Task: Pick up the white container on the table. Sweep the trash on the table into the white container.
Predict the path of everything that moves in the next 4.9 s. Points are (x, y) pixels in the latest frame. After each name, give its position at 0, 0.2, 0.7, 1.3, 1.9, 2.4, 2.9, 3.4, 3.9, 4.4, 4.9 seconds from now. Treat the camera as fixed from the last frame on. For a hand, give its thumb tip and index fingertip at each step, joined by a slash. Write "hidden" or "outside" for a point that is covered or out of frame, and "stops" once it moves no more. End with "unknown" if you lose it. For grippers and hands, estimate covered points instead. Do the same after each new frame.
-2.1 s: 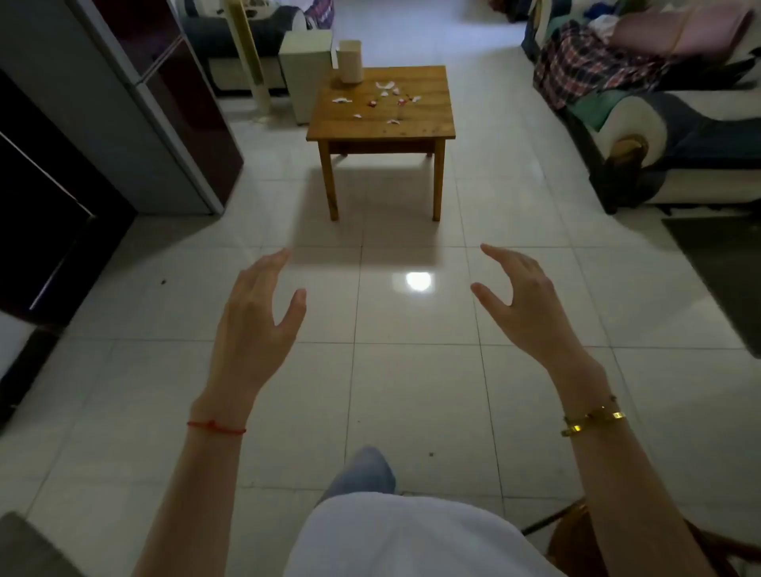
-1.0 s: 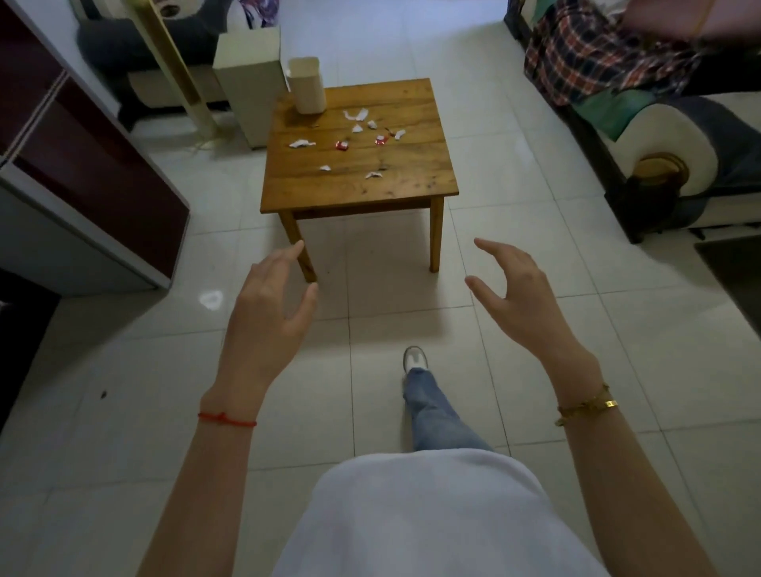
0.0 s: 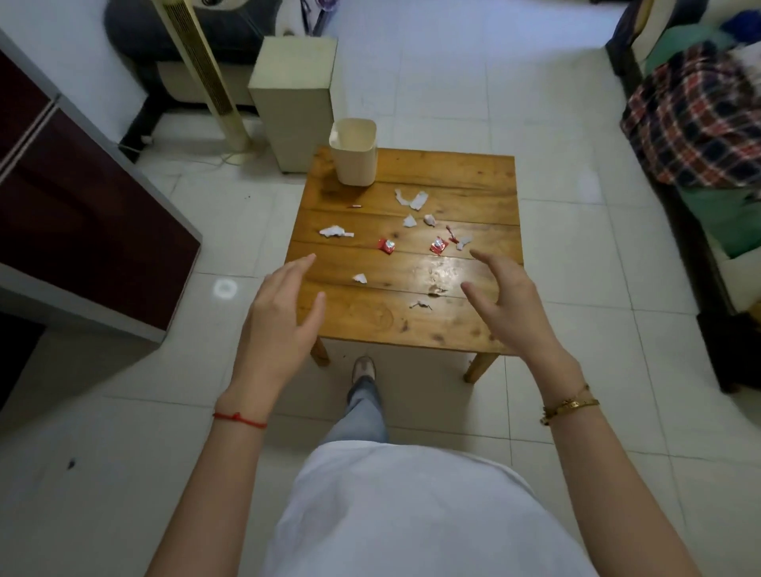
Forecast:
white plastic container: (353, 151) (353, 151) (353, 151) (353, 151) (353, 150) (342, 188) (345, 248) (364, 307) (347, 329) (348, 360) (352, 369)
red candy wrapper: (386, 245) (386, 245) (386, 245) (386, 245) (386, 245) (386, 245) (386, 245) (381, 240) (358, 261) (353, 261) (346, 271)
small white paper scrap: (360, 278) (360, 278) (360, 278) (360, 278) (360, 278) (360, 278) (360, 278) (360, 278) (360, 278) (356, 277) (351, 292)
left hand: (321, 293)/(313, 255) (314, 216)/(310, 186) (317, 136)/(313, 114) (336, 134)/(323, 133) (332, 146)/(335, 149) (318, 184)/(320, 189) (318, 249)/(325, 248) (329, 302)/(335, 298) (313, 328)/(321, 329) (311, 364)/(318, 366) (324, 372)/(330, 376)
right hand: (464, 283)/(472, 250) (438, 221)/(448, 197) (419, 151)/(429, 135) (406, 159)/(411, 147) (401, 181)/(406, 172) (393, 209)/(396, 195) (392, 235)/(393, 220) (377, 260)/(380, 246) (364, 278)/(363, 268) (355, 284)/(357, 269) (352, 301)/(351, 287)

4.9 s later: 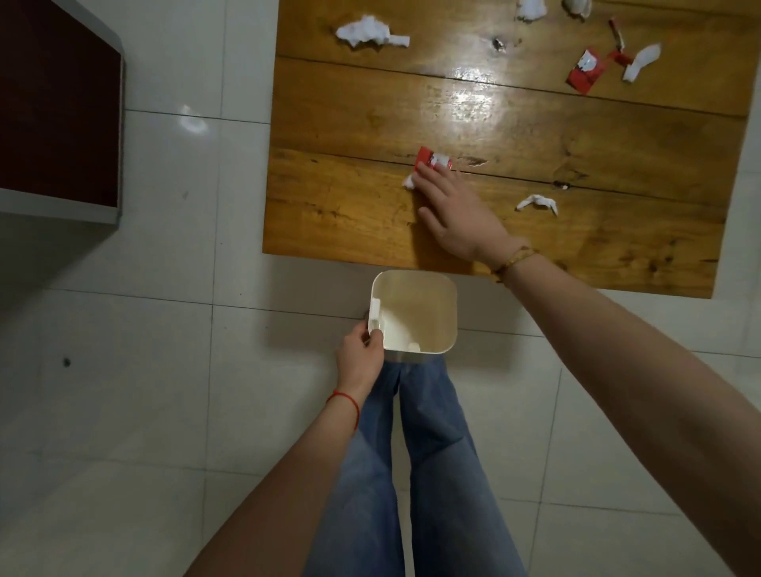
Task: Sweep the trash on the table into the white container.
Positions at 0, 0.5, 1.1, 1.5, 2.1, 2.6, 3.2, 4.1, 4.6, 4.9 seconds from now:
white plastic container: (413, 314) (426, 306) (456, 310) (465, 320) (529, 325) (548, 304) (707, 266) outside outside outside
red candy wrapper: (432, 159) (641, 129) stops
left hand: (374, 329)/(383, 332) (400, 310)/(405, 313) (436, 316)/(438, 314) (443, 334)/(447, 333) (479, 338)/(483, 341) (487, 309)/(479, 305) (650, 262)/(610, 251) outside outside outside
right hand: (422, 207)/(417, 174) (446, 276)/(428, 255) (477, 279)/(478, 238) (499, 317)/(501, 284) (604, 340)/(615, 302) (645, 324)/(671, 280) outside outside outside outside

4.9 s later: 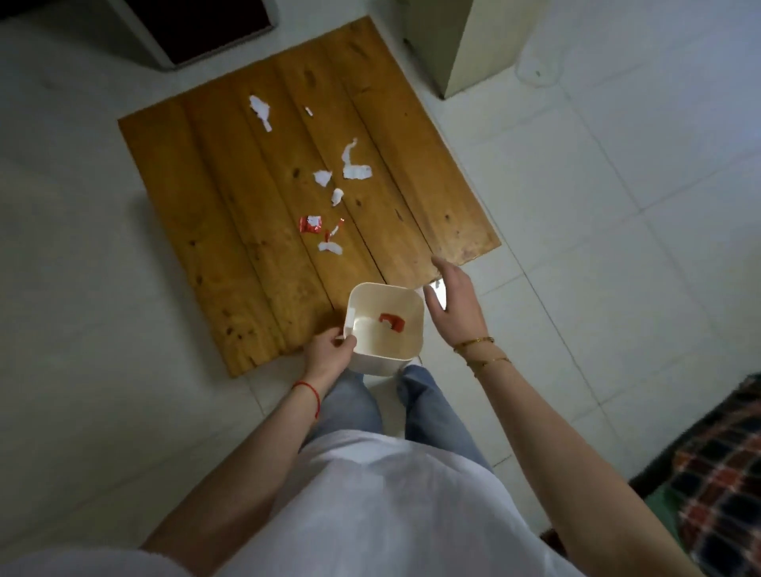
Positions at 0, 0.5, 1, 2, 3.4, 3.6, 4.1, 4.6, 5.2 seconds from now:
thin red wrapper strip: (334, 230) (334, 230) (334, 224) hidden (376, 344) stops
triangular white paper scrap: (322, 177) (322, 177) (322, 177) (322, 177) (318, 181) (324, 226) (357, 317) hidden hidden
wide white paper scrap: (357, 171) (357, 171) (357, 171) (357, 171) (357, 171) (357, 171) (357, 171) (350, 169) (377, 318)
left hand: (353, 335)/(354, 333) (364, 358)/(366, 355) (359, 355)/(362, 350) (353, 349)/(354, 344) (361, 339)/(365, 339) (361, 337)/(365, 338) (366, 340)/(368, 337) (362, 340)/(363, 336) (367, 349)/(370, 345)
right hand: (425, 282)/(433, 258) (382, 249)/(378, 227) (339, 257)/(325, 234) (318, 240)/(305, 218) (327, 213)/(318, 189) (341, 255)/(326, 232) (377, 311)/(356, 295) (353, 194)/(350, 173) (389, 337)/(377, 326)

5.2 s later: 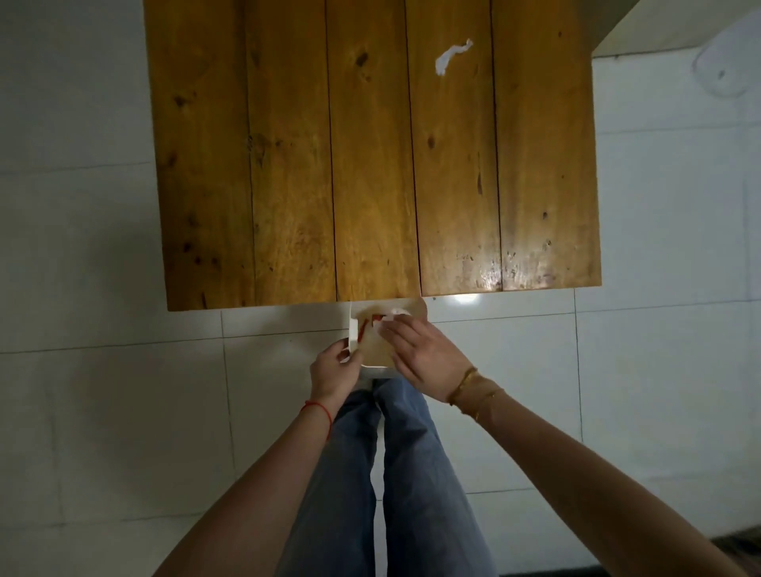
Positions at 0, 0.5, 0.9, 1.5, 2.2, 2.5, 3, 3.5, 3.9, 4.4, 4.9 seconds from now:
white plastic container: (380, 338) (397, 404) (465, 445) outside outside outside outside outside outside (648, 25) (636, 25)
curved white paper strip: (452, 55) (452, 55) (452, 55) (452, 55) (452, 55) (452, 55) (452, 55) (452, 55) (452, 55) (442, 61) (556, 65)
left hand: (358, 351)/(365, 346) (354, 416)/(360, 413) (418, 455)/(412, 454) outside outside outside outside outside outside (667, 53)/(661, 54) (646, 53)/(654, 46)
right hand: (395, 354)/(386, 330) (440, 410)/(446, 371) (562, 514)/(572, 458) outside outside outside outside outside outside (512, 10)/(469, 22) (636, 4)/(599, 34)

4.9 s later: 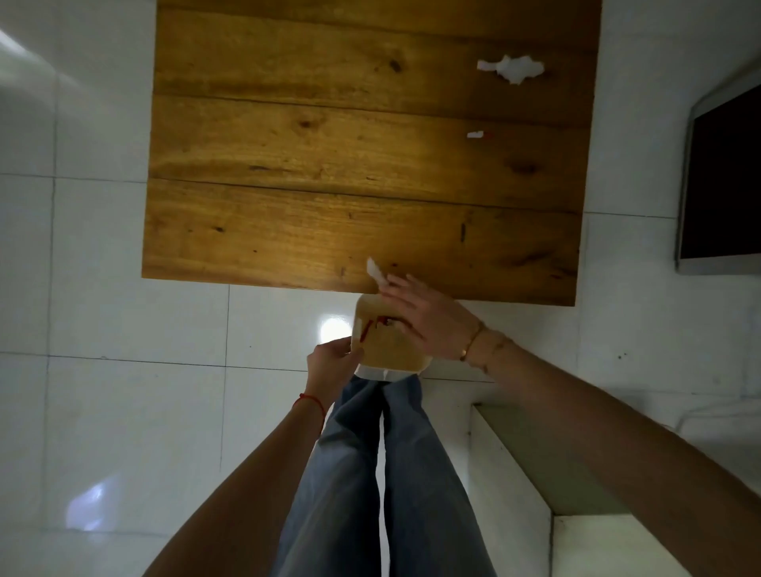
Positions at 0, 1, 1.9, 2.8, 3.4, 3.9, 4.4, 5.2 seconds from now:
white plastic container: (390, 338) (423, 332) (458, 375) outside outside outside outside (662, 63)
tiny red and white wrapper piece: (478, 134) (436, 208) hidden hidden hidden hidden hidden hidden
left hand: (361, 343)/(367, 353) (390, 337)/(392, 354) (402, 393)/(409, 419) outside outside outside outside (681, 95)/(677, 84)
right hand: (394, 322)/(380, 294) (445, 234)/(442, 205) (532, 416)/(544, 375) outside outside outside outside (549, 37)/(511, 41)

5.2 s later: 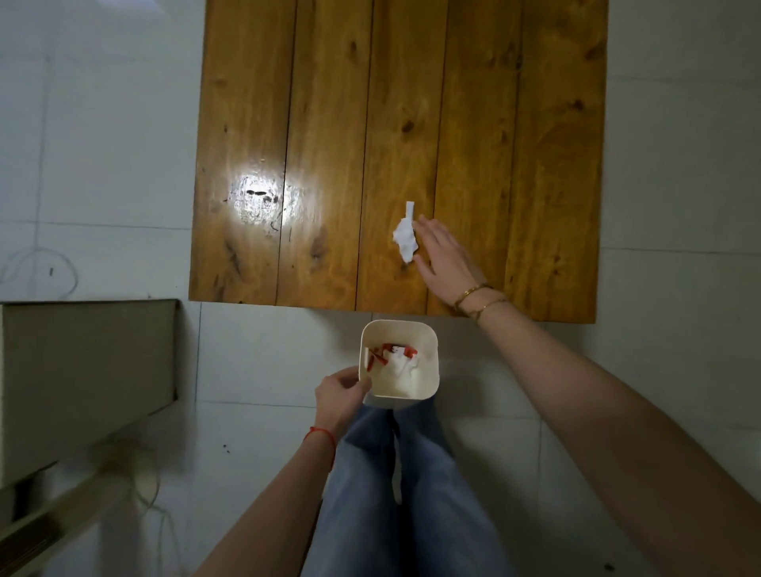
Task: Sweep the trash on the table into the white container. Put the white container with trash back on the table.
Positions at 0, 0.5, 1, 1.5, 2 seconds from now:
white plastic container: (400, 362) (402, 351) (416, 397) (428, 305) (405, 93)
long crumpled white tissue: (405, 234) (400, 287) (422, 401) stops
left hand: (370, 381)/(377, 373) (372, 370)/(380, 361) (381, 414)/(388, 407) (374, 339)/(381, 322) (356, 114)/(362, 115)
right hand: (418, 252)/(417, 221) (411, 308)/(403, 276) (442, 383)/(437, 353) (528, 314)/(529, 274) (490, 144)/(494, 116)

